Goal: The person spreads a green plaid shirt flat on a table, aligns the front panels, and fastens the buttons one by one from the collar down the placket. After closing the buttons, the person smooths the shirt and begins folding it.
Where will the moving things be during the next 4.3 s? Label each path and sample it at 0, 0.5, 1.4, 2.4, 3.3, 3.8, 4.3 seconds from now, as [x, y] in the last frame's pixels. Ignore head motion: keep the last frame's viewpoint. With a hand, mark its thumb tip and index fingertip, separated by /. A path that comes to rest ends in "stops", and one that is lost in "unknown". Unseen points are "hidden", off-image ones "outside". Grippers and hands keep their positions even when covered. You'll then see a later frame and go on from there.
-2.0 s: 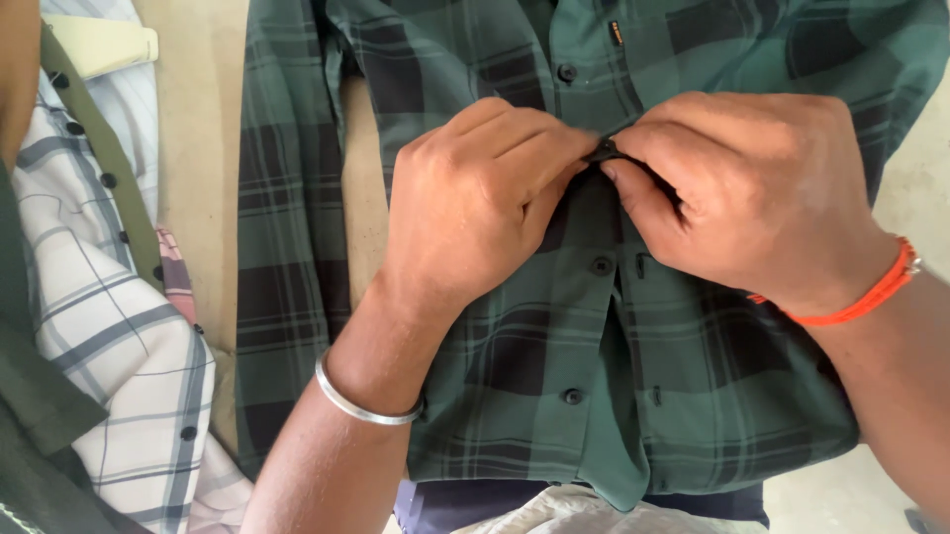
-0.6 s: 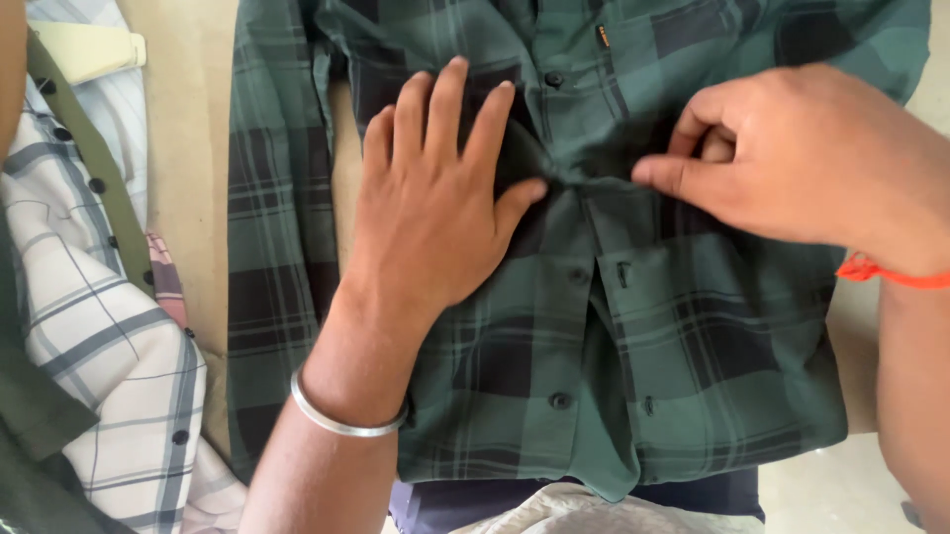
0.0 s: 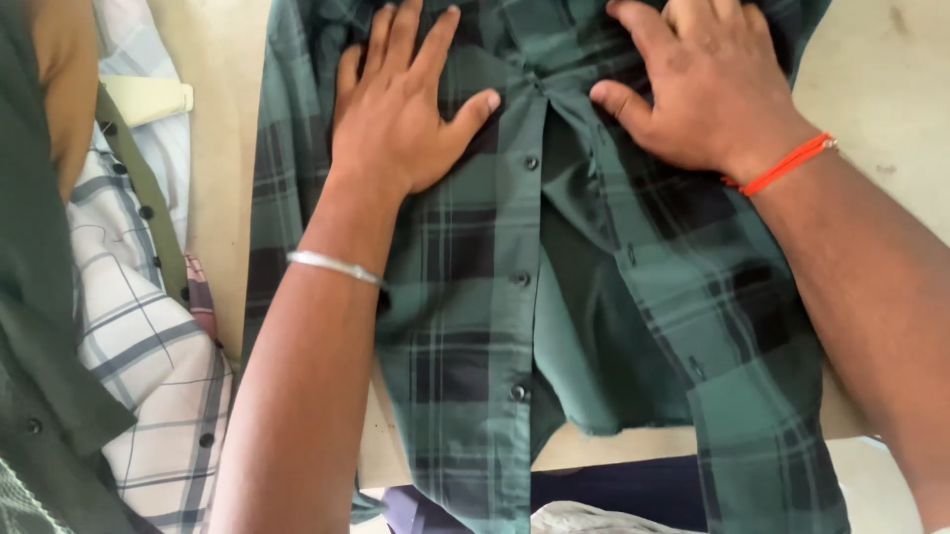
green plaid shirt: [534, 163] [523, 145] [536, 137] [549, 136] [556, 139] stops
left hand: [490, 101]/[447, 7] [477, 93]/outside [543, 209]/[545, 174] [528, 135]/[524, 118] [539, 150]/[534, 155] [534, 147]/[531, 156] [533, 145]/[528, 155]
right hand: [604, 104]/[623, 21] [604, 84]/[620, 8] [598, 183]/[623, 177] [572, 207]/[607, 190] [573, 173]/[580, 142] [588, 150]/[582, 139] [566, 186]/[590, 156]

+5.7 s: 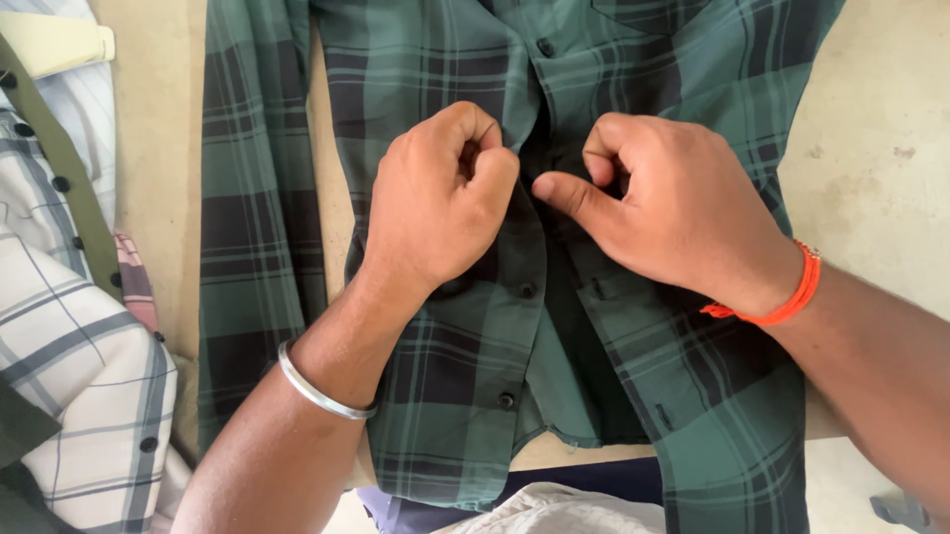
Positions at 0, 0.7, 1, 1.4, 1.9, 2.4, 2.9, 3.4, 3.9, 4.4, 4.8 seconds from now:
green plaid shirt: [537, 160] [534, 159] [538, 159] [549, 160] [558, 168] stops
left hand: [494, 157]/[490, 172] [511, 157]/[503, 170] [512, 149]/[504, 164] [518, 144]/[510, 156] [537, 154]/[531, 124] [539, 152]/[537, 135] [542, 153]/[540, 138] [544, 156]/[541, 148] [547, 159]/[550, 149] [546, 152]/[549, 141] [542, 148]/[545, 139]
right hand: [538, 213]/[603, 184] [550, 187]/[580, 176] [571, 174]/[585, 171] [593, 152]/[596, 153] [586, 171]/[584, 164] [585, 170]/[580, 155] [581, 170]/[574, 153] [592, 173]/[589, 151] [589, 174]/[583, 153] [571, 194]/[578, 166] [594, 162]/[585, 153]

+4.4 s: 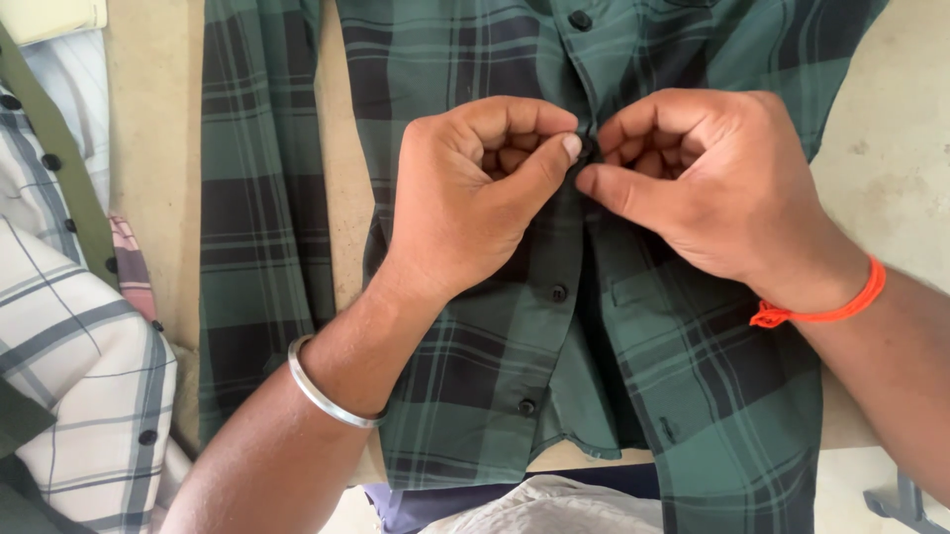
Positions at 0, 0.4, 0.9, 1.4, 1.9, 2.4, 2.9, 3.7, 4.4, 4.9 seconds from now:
green plaid shirt: [582, 160] [584, 163] [582, 163] [584, 163] [579, 157] [572, 176] [572, 170] [574, 171] [562, 170] [552, 122]
left hand: [568, 139]/[571, 128] [564, 135]/[567, 126] [565, 138]/[565, 128] [567, 139]/[566, 129] [567, 132]/[571, 119] [573, 136]/[566, 117] [562, 141]/[557, 125] [563, 147]/[540, 89] [492, 124]/[464, 31] [467, 80]/outside
right hand: [592, 184]/[600, 155] [617, 151]/[607, 141] [610, 156]/[603, 147] [622, 149]/[603, 143] [608, 143]/[600, 135] [589, 170]/[589, 147] [589, 166]/[594, 141] [602, 144]/[596, 142] unknown

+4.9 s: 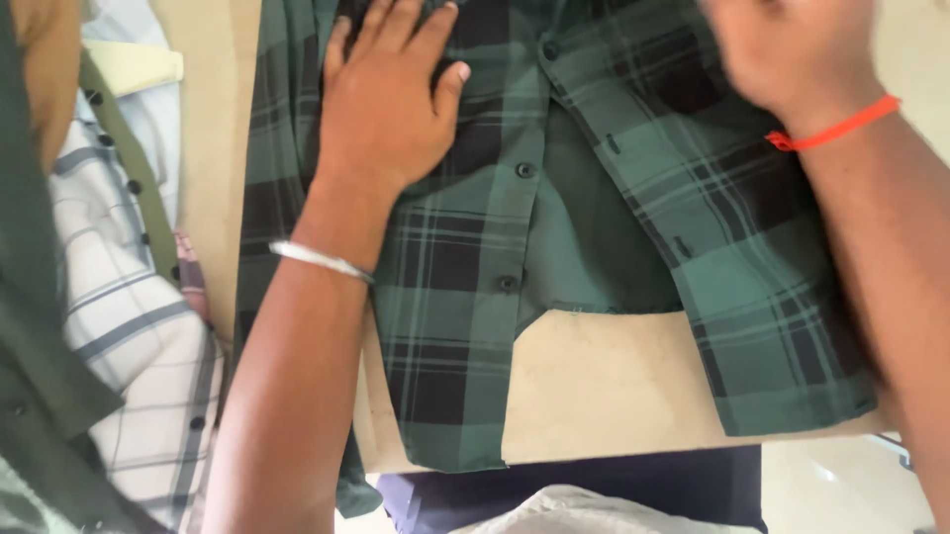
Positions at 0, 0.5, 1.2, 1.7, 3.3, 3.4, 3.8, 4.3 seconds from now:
green plaid shirt: [542, 111] [575, 142] [576, 127] [599, 168] [588, 191] [581, 193] [579, 223] [560, 162]
left hand: [463, 76]/[442, 5] [493, 432]/[453, 346] [431, 531]/[402, 495] outside/[495, 509] outside outside outside [542, 189]/[549, 110]
right hand: [708, 29]/[733, 25] [828, 382]/[888, 309] outside/[932, 381] outside unknown

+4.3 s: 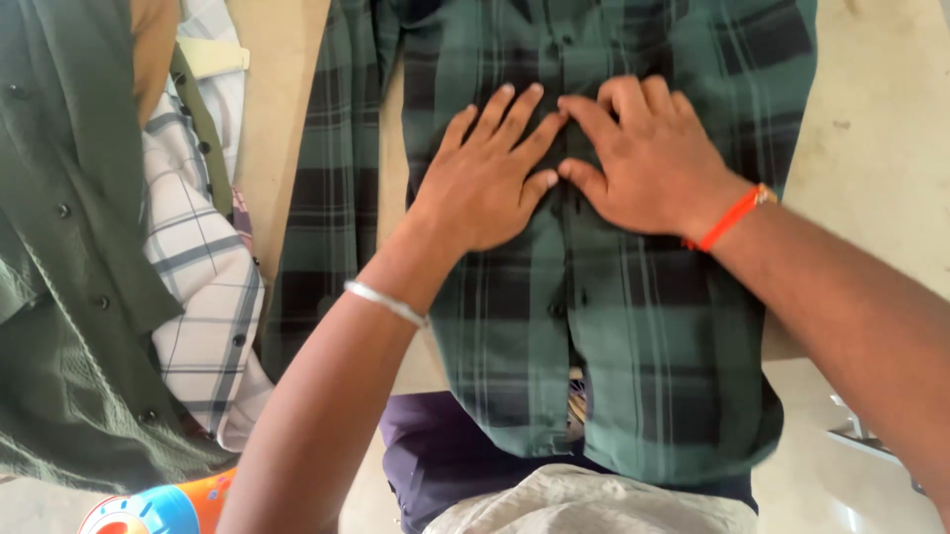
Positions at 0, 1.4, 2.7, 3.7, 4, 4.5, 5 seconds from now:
green plaid shirt: [564, 156] [563, 130] stops
left hand: [549, 180]/[559, 117] [550, 187]/[547, 181] stops
right hand: [569, 173]/[571, 106] [558, 222]/[613, 207] [582, 179]/[596, 183] [584, 179]/[582, 189] [581, 179]/[581, 193] [587, 177]/[582, 185] [599, 183]/[576, 185]

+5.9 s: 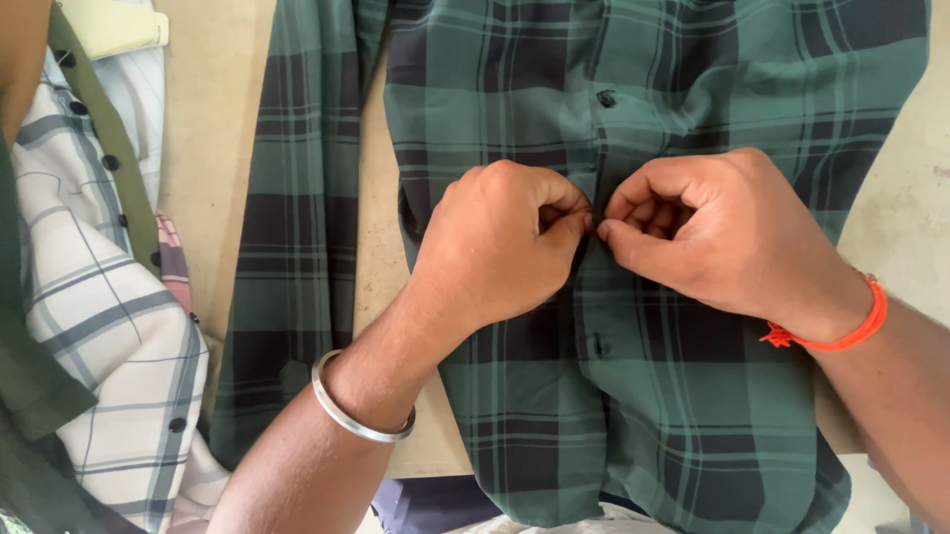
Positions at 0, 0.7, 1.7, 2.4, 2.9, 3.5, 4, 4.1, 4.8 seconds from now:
green plaid shirt: [603, 169] [603, 171] [599, 171] [599, 172] [603, 180] [603, 128] [601, 142] [608, 141] [597, 156]
left hand: [580, 220]/[580, 224] [601, 215]/[588, 214] [589, 222]/[578, 228] [588, 222]/[577, 240] [513, 195]/[502, 118] [481, 125]/[474, 36] [560, 267]/[571, 239] [549, 262]/[560, 247] [592, 278]/[586, 250]
right hand: [612, 237]/[619, 230] [602, 233]/[618, 221] [602, 240]/[622, 218] [611, 237]/[620, 218] [655, 256]/[674, 145] [710, 136]/[741, 28] [725, 265]/[674, 192] [751, 256]/[701, 222] [628, 274]/[653, 247]

